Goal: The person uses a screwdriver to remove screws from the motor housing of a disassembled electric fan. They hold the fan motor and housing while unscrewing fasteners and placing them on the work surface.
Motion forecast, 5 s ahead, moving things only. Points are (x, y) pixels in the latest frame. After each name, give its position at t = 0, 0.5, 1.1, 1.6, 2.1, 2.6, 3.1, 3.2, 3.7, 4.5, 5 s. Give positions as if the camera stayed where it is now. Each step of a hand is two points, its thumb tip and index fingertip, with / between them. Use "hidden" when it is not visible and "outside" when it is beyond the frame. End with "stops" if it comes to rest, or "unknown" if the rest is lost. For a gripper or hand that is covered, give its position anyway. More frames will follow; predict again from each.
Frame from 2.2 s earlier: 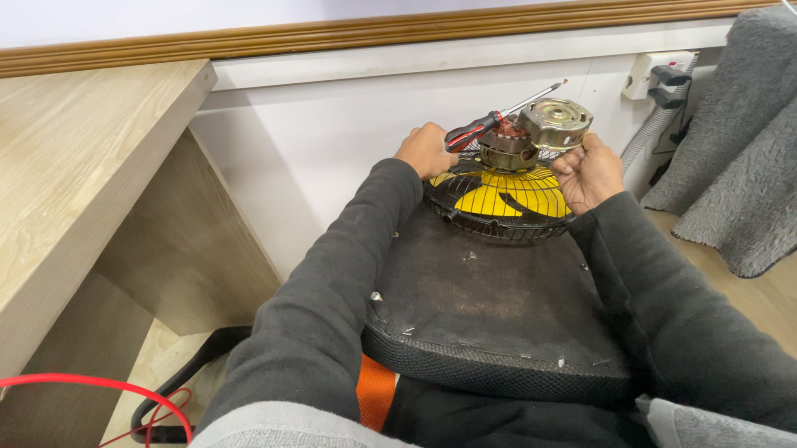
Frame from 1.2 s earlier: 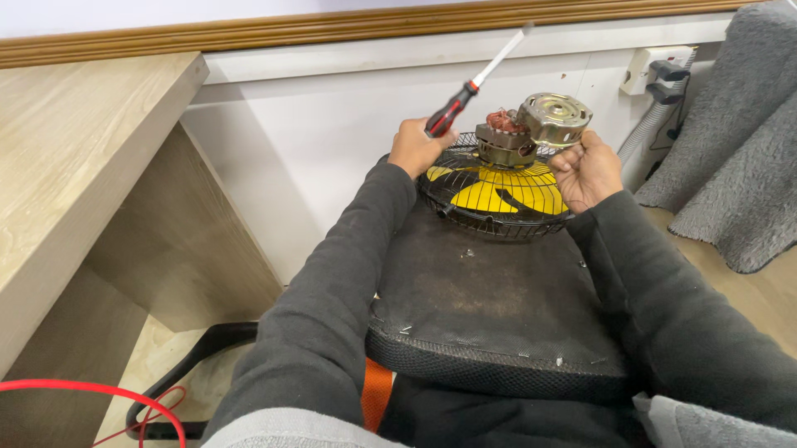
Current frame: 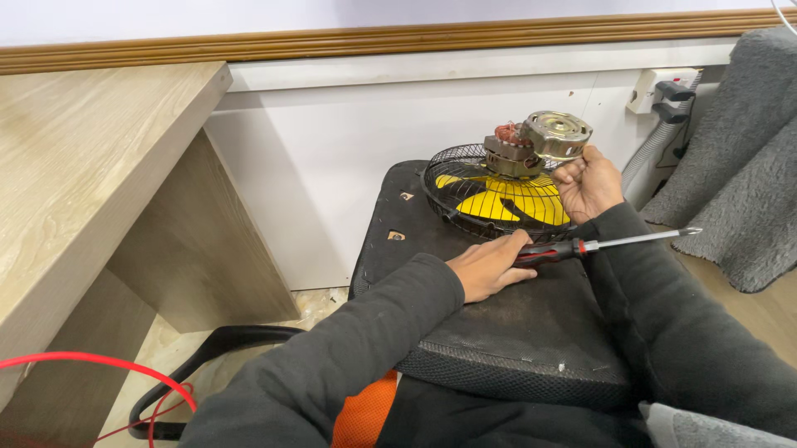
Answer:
red and black screwdriver: (583, 248) (584, 283) (581, 234) (465, 84) (489, 134) (488, 136) (487, 132) (480, 124) (549, 232) (530, 230) (485, 113)
left hand: (535, 274)/(525, 249) (535, 288)/(533, 257) (535, 269)/(522, 244) (480, 119)/(466, 121) (489, 165)/(462, 149) (469, 158)/(463, 150) (469, 156)/(463, 145) (466, 145)/(457, 136) (543, 248)/(535, 233) (534, 250)/(525, 244) (514, 113)/(501, 139)
right hand: (586, 145)/(581, 151) (587, 143)/(581, 152) (584, 144)/(580, 153) (586, 143)/(582, 151) (585, 146)/(582, 153) (585, 145)/(580, 151) (584, 147)/(581, 153) (586, 147)/(581, 152) (586, 140)/(581, 150) (586, 144)/(578, 151) (576, 137)/(561, 140)

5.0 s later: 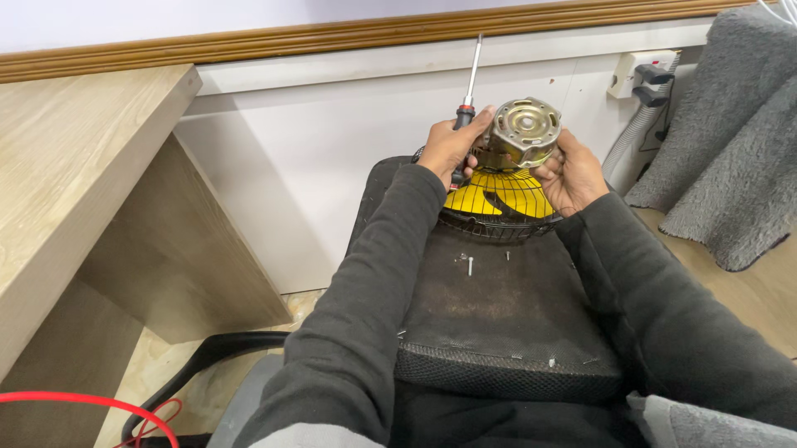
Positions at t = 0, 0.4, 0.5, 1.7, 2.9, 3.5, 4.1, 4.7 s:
red and black screwdriver: (466, 109) (440, 113) (429, 115) (462, 114) (408, 155) (434, 183) (442, 141) (456, 147)
metal motor housing cover: (524, 131) (504, 130) (495, 115) (511, 119) (503, 133) (510, 136) (506, 135) (513, 135)
left hand: (494, 108)/(483, 135) (468, 111)/(464, 125) (456, 108)/(460, 118) (486, 129)/(484, 130) (438, 162)/(417, 173) (466, 199)/(453, 208) (464, 128)/(465, 142) (480, 142)/(477, 153)
right hand: (558, 129)/(543, 133) (540, 126)/(531, 126) (518, 136)/(527, 119) (525, 130)/(531, 132) (507, 136)/(536, 134) (508, 144)/(534, 132) (505, 143)/(533, 133) (503, 140)/(539, 133)

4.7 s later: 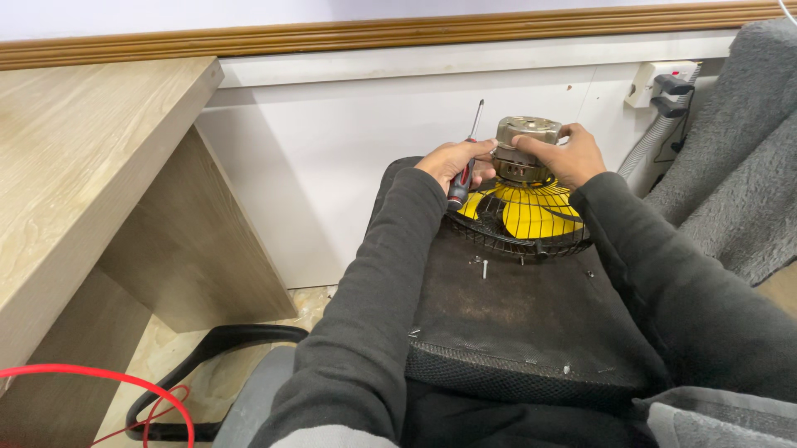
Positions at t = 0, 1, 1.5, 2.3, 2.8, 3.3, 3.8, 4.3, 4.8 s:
red and black screwdriver: (470, 147) (479, 130) (479, 135) stops
right hand: (517, 141)/(554, 136) (554, 142)/(553, 134) (559, 147)/(552, 141) (586, 145)/(580, 131) (571, 123)/(570, 118) (553, 134)/(555, 127) (554, 135)/(553, 131) (555, 134)/(553, 129) (547, 145)/(548, 141)

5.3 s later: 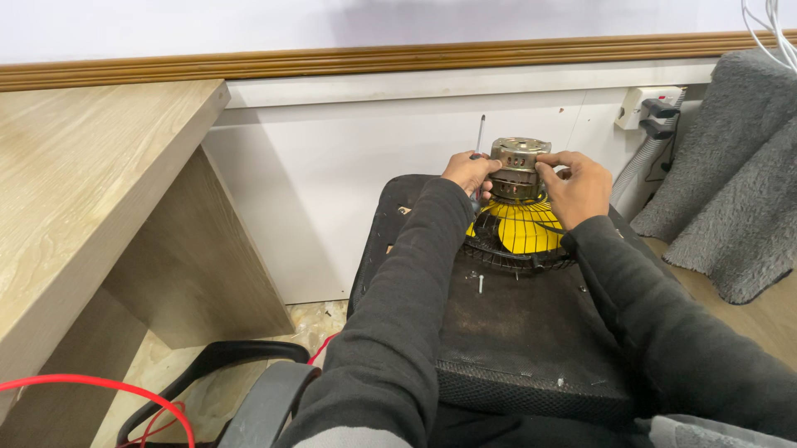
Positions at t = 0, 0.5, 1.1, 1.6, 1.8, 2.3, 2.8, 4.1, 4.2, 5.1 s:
red and black screwdriver: (477, 154) (477, 153) (477, 154) (477, 154) (476, 156) (477, 154) (478, 154) (477, 169) (477, 165) (465, 166)
metal motor housing cover: (519, 156) (521, 154) (520, 154) (518, 154) (517, 155) (518, 153) (517, 149) (524, 144) (526, 140) (510, 142)
left hand: (499, 163)/(494, 166) (500, 163)/(495, 165) (497, 162)/(496, 166) (498, 162)/(496, 167) (498, 162)/(495, 167) (501, 162)/(497, 167) (500, 164)/(496, 166) (495, 157)/(493, 162) (495, 152)/(492, 158) (474, 145)/(477, 148)
right hand: (542, 165)/(542, 160) (539, 165)/(541, 158) (544, 163)/(544, 158) (542, 163)/(544, 159) (546, 157)/(546, 153) (541, 159)/(547, 154) (553, 136)/(552, 130) (540, 179)/(546, 171) (542, 179)/(551, 164) (527, 187)/(554, 167)

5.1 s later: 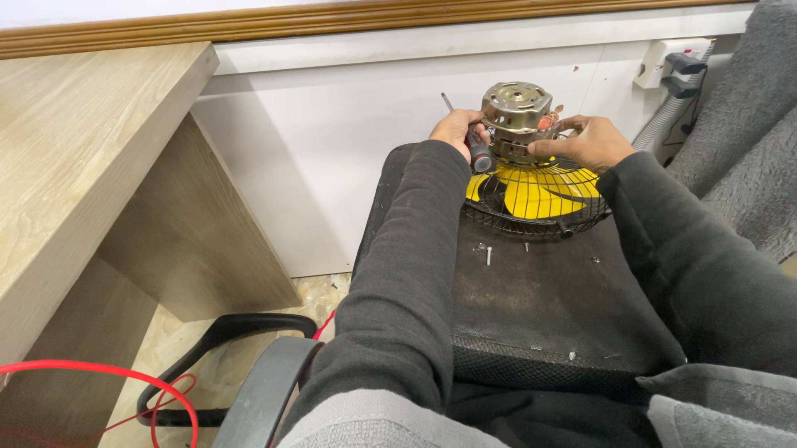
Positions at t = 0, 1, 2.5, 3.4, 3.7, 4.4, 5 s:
metal motor housing cover: (516, 107) (515, 111) (517, 110) (520, 109) (520, 108) (524, 108) (533, 109)
left hand: (478, 111)/(481, 114) (478, 118)/(481, 120) (481, 121)/(483, 124) (485, 120)/(487, 123) (485, 120)/(487, 124) (489, 117)/(492, 121) (497, 116)/(498, 119)
right hand: (534, 154)/(563, 133) (547, 137)/(554, 134) (545, 159)/(556, 127) (542, 144)/(556, 130) (545, 143)/(558, 129) (560, 138)/(551, 127) (545, 123)/(545, 112)

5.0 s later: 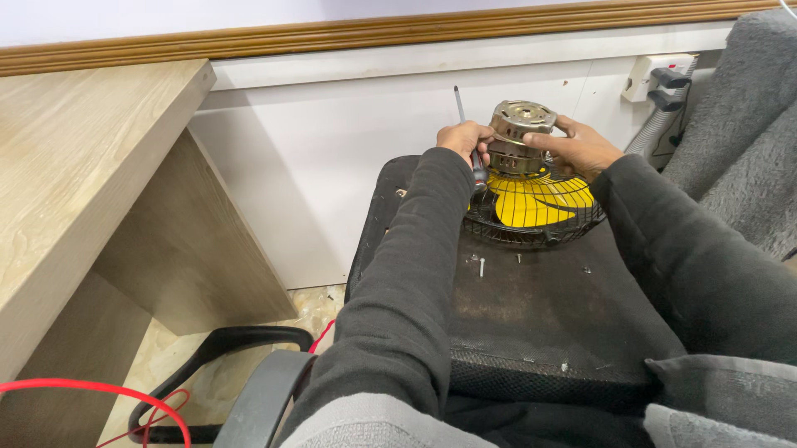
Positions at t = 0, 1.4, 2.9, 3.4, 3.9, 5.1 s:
right hand: (535, 136)/(535, 125) (558, 129)/(555, 128) (563, 136)/(569, 122) (547, 128)/(557, 118) (534, 138)/(538, 134) (535, 142)/(539, 134)

